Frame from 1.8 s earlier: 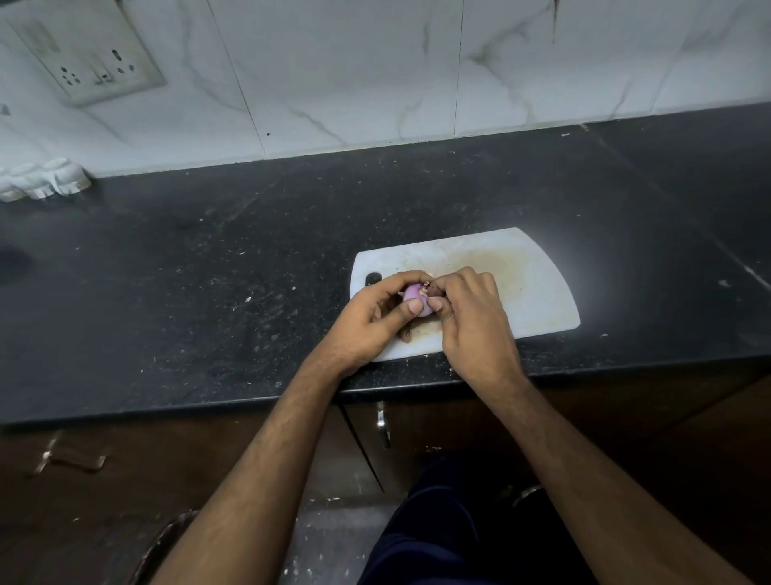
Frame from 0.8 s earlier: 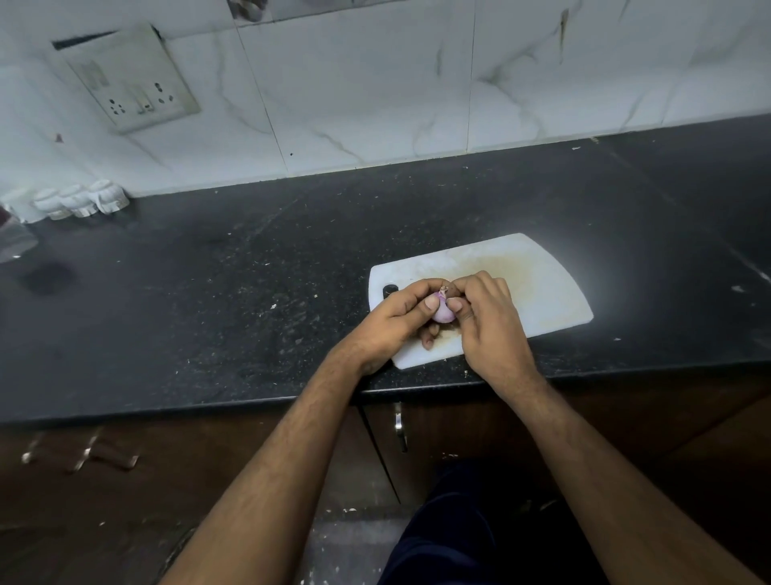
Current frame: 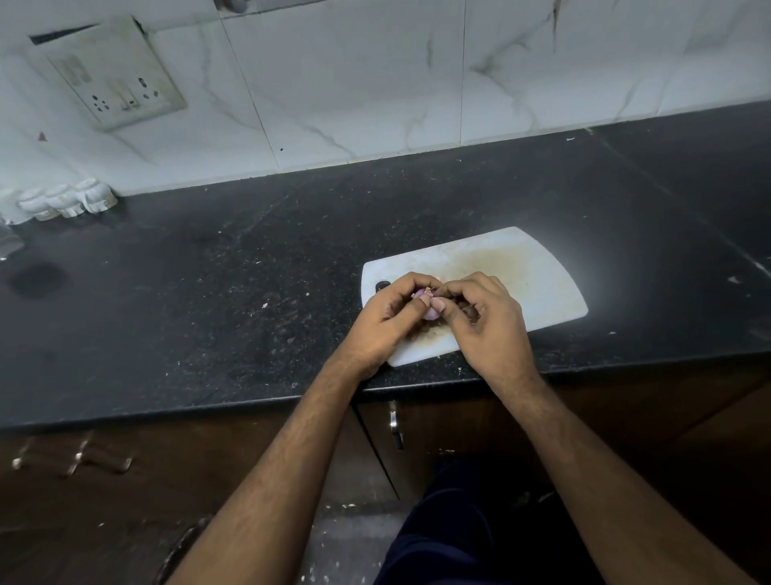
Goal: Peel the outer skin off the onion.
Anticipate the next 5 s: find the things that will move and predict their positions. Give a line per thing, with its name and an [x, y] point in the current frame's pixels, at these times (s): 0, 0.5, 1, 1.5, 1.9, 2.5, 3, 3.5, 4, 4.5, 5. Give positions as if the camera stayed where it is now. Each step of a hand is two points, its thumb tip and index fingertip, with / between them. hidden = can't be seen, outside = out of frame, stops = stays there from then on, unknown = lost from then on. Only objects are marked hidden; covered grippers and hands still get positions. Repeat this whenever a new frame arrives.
small red onion: [428, 304] [434, 308] [422, 294] [421, 294] [428, 297] [413, 285] [425, 294] [424, 297] [424, 301] [410, 290] [427, 300]
left hand: [426, 296]/[439, 290] [429, 298]/[441, 300] [408, 285]/[431, 281] [408, 280]/[428, 283] [421, 291]/[432, 278] [405, 279]/[418, 273] [424, 293]/[425, 279] [434, 306]/[430, 286] [430, 299]/[431, 290] [399, 273]/[415, 277] [421, 288]/[427, 282]
right hand: [436, 301]/[436, 293] [445, 303]/[441, 300] [441, 293]/[439, 296] [446, 286]/[458, 278] [442, 305]/[442, 300] [450, 293]/[449, 292] [456, 287]/[456, 283] [437, 301]/[440, 292] [437, 299]/[437, 299] [422, 321]/[425, 314] [447, 290]/[450, 280]

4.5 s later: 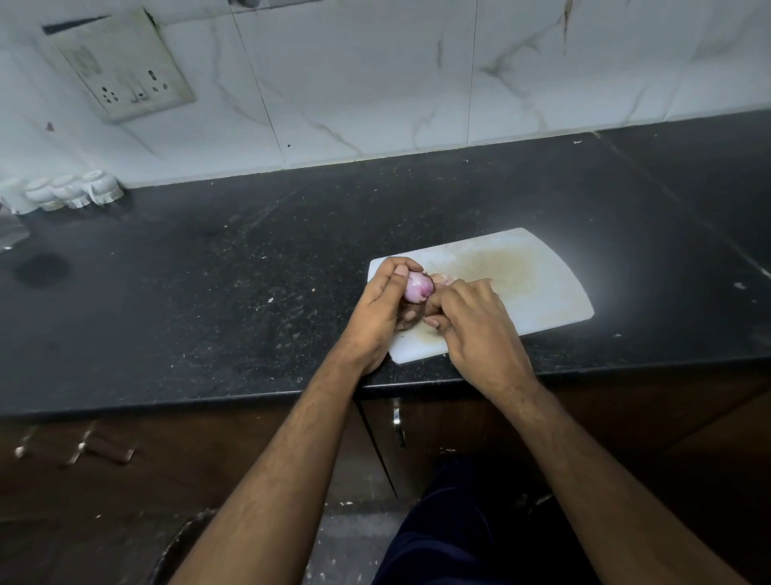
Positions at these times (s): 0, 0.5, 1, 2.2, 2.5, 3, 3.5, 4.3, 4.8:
small red onion: [417, 287] [434, 298] [438, 296] [443, 300] [462, 284] [460, 282] [448, 287] [440, 293] [447, 298]
left hand: [406, 270]/[422, 275] [428, 286]/[434, 279] [430, 290]/[449, 282] [427, 311]/[435, 296] [432, 307]/[433, 292] [443, 300]/[444, 285] [447, 305]/[445, 271] [435, 304]/[436, 264] [438, 311]/[443, 270]
right hand: [429, 318]/[431, 312] [455, 289]/[457, 278] [448, 290]/[442, 273] [433, 313]/[438, 285] [460, 278]/[463, 269] [464, 281]/[460, 264] [456, 289]/[464, 281] [458, 299]/[448, 270] [467, 296]/[462, 281]

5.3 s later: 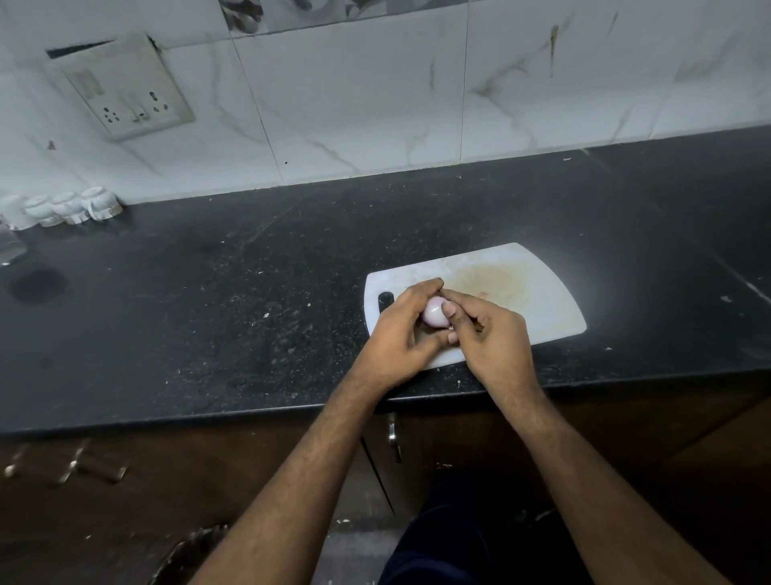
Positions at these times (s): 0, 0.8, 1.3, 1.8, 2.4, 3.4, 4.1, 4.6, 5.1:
left hand: [454, 330]/[437, 283] [447, 328]/[444, 281] [455, 313]/[437, 290] [441, 311]/[438, 290] [435, 304]/[429, 273] [428, 304]/[427, 298] [427, 307]/[431, 300] [449, 326]/[438, 293] [443, 315]/[425, 275]
right hand: [447, 304]/[445, 286] [464, 311]/[451, 296] [444, 321]/[448, 292] [449, 315]/[446, 292] [480, 299]/[465, 276] [444, 319]/[442, 300] [451, 304]/[446, 305] [448, 320]/[432, 297] [445, 322]/[436, 289]

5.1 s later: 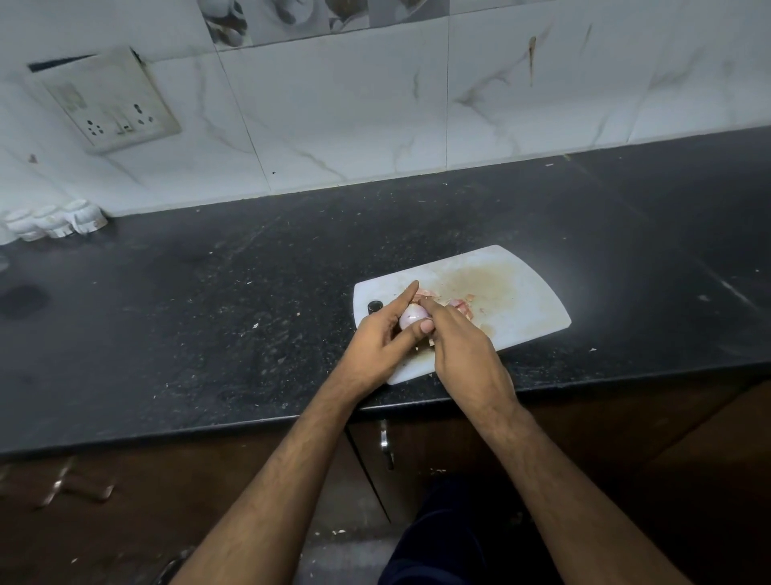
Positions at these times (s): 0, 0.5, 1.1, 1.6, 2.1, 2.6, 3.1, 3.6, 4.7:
small red onion: [414, 320] [421, 324] [416, 314] [414, 312] [413, 315] [407, 308] [402, 306] stops
left hand: [431, 321]/[413, 282] [429, 323]/[426, 287] [414, 309]/[420, 300] [416, 314]/[416, 299] [404, 306]/[424, 296] [393, 296]/[416, 291] [390, 294]/[414, 297] stops
right hand: [434, 327]/[424, 295] [444, 310]/[433, 301] [435, 308]/[432, 313] [428, 318]/[427, 295] [469, 298]/[462, 294] [443, 310]/[439, 285] [408, 300]/[413, 304] [421, 299]/[422, 300] [422, 297]/[420, 298]

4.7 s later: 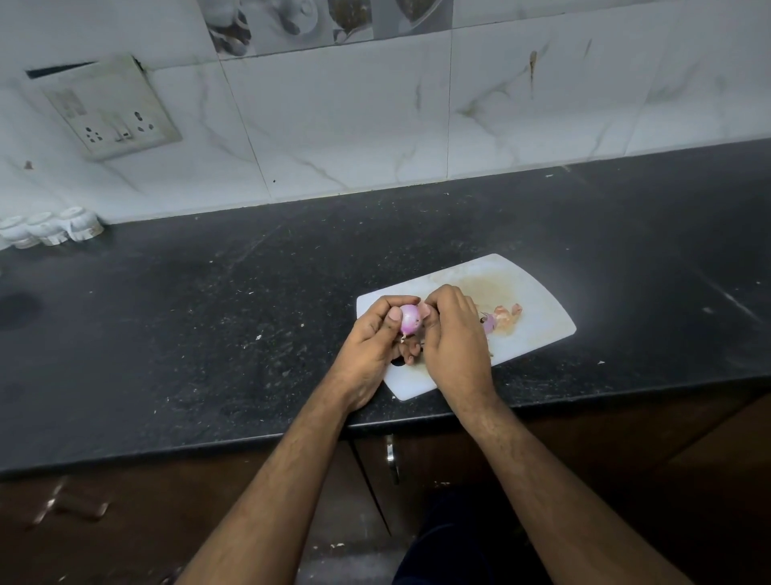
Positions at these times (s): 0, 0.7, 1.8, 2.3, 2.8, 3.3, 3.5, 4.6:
small red onion: [408, 318] [391, 323] [404, 317] [399, 318] [384, 315] [398, 314] [408, 314] [399, 313]
left hand: [399, 308]/[418, 308] [394, 303]/[398, 319] [376, 274]/[409, 316] [376, 276]/[408, 328] [350, 281]/[386, 319] [362, 278]/[405, 310] [391, 278]/[417, 315] [384, 282]/[400, 310]
right hand: [430, 310]/[428, 311] [425, 313]/[417, 309] [421, 317]/[417, 305] [428, 326]/[413, 319] [432, 305]/[435, 306] [413, 316]/[412, 306] [426, 308]/[419, 299] [451, 294]/[437, 305]

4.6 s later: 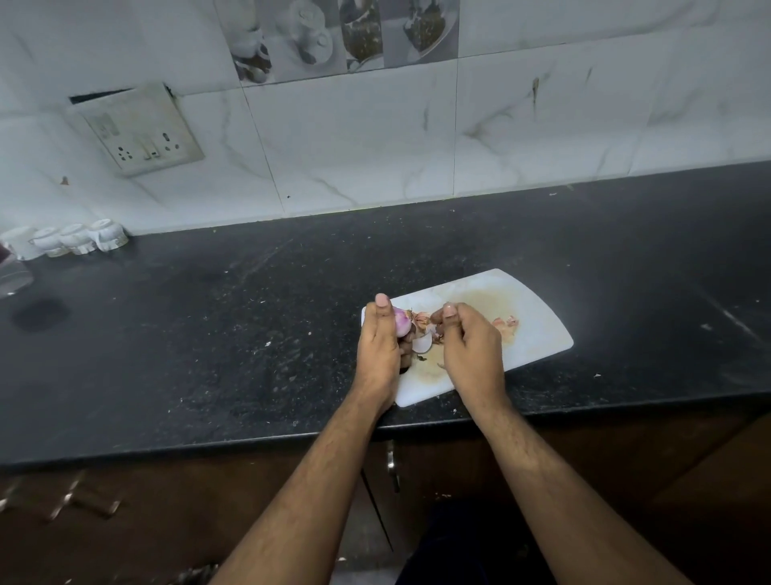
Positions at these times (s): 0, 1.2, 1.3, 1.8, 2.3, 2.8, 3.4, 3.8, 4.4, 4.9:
left hand: [386, 292]/[401, 319] [392, 296]/[411, 325] [393, 296]/[411, 325] [397, 295]/[411, 322] [384, 298]/[404, 294] [397, 303]/[397, 313] [396, 294]/[409, 319] [401, 302]/[408, 325] [404, 311]/[403, 334] [393, 327]/[392, 348]
right hand: [450, 305]/[437, 315] [445, 308]/[435, 322] [443, 307]/[430, 315] [430, 316]/[426, 325] [436, 314]/[433, 319] [417, 324]/[416, 303] [418, 333]/[415, 326] [416, 336]/[417, 337] [416, 338]/[411, 321] [413, 346]/[412, 349]

